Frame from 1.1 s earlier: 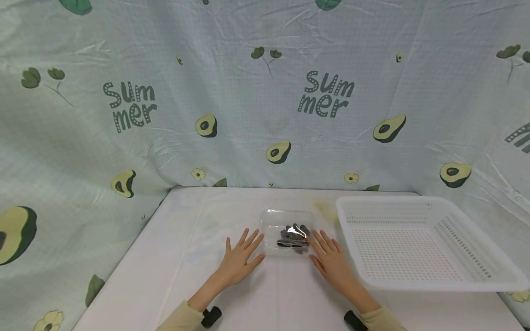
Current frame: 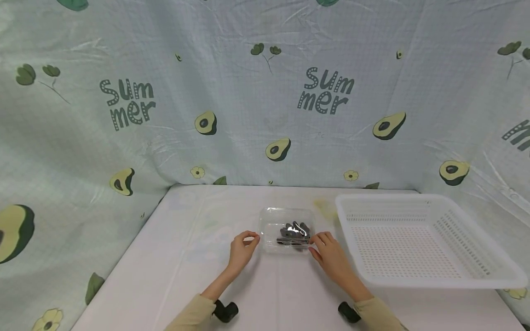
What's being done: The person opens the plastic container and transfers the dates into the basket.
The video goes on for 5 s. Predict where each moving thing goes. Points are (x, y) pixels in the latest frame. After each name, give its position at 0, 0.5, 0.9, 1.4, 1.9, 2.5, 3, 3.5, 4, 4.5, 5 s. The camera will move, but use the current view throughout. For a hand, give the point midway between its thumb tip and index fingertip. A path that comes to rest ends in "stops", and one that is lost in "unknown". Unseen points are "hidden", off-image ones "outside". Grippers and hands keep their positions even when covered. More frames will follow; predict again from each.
right hand: (306, 245) (306, 246) (308, 245) (311, 244) (310, 245) (311, 244) (311, 243) (307, 240) (284, 242) (265, 243) (259, 244)

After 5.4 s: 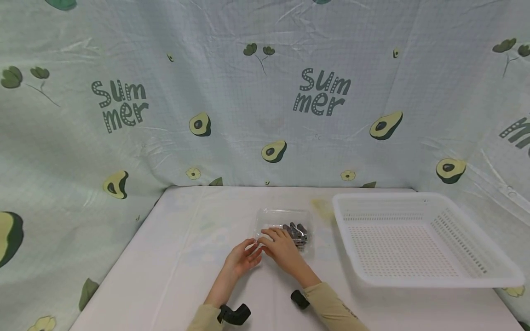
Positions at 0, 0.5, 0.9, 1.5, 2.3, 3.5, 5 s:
left hand: (251, 239) (252, 240) (251, 240) (251, 242) (253, 243) (252, 244) (258, 210)
right hand: (257, 245) (256, 244) (257, 243) (257, 241) (257, 224) (293, 189) (287, 222)

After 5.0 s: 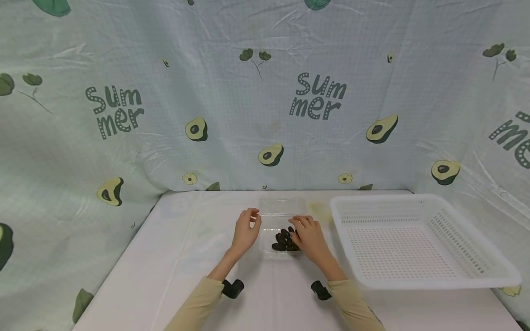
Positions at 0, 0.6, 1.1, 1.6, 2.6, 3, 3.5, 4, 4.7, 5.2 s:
long dark brown date: hidden hidden hidden hidden (276, 236) (276, 236) (278, 236) (279, 232) (287, 226) (314, 209)
left hand: (256, 215) (273, 231) (273, 236) (274, 238) (270, 232) unknown
right hand: (286, 226) (278, 233) (274, 239) (275, 240) (273, 234) (271, 238) (270, 239) (272, 233) (280, 226) (308, 211)

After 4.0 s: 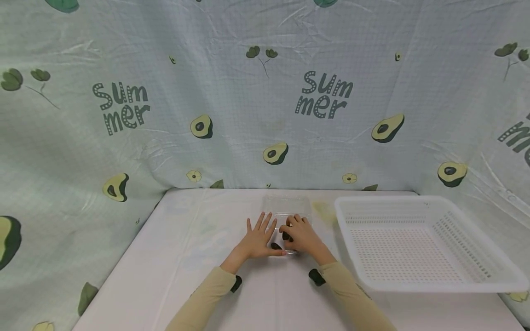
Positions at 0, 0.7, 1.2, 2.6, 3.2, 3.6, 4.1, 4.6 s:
long dark brown date: (287, 235) (297, 231) (327, 213) (371, 214) (364, 221) (366, 222) (366, 229) (366, 229)
right hand: (279, 237) (289, 231) (319, 215) (364, 214) (357, 222) (359, 223) (361, 219) (355, 213)

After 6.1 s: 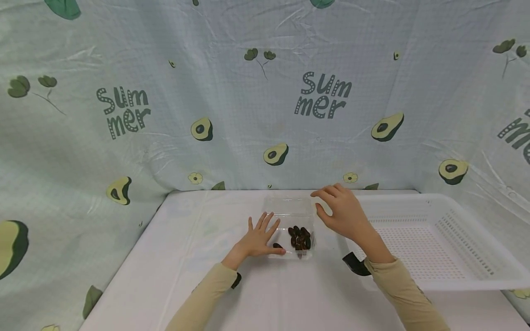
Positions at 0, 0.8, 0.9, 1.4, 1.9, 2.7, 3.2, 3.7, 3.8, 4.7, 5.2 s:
small dark brown date: hidden hidden hidden hidden hidden (292, 233) (292, 232) (294, 226) (293, 224) (308, 208) (339, 197)
right hand: (310, 201) (289, 219) (289, 222) (288, 227) (286, 232) (285, 233) (287, 231) (289, 225) (288, 223) (301, 208) (332, 196)

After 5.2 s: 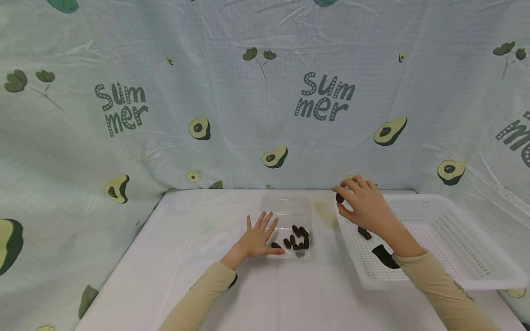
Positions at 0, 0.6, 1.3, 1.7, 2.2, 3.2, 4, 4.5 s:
small dark brown date: (340, 198) (371, 202) (382, 231) (384, 236) (383, 242) stops
right hand: (332, 197) (362, 199) (372, 228) (374, 233) (378, 231) (346, 218) (302, 228) (292, 235)

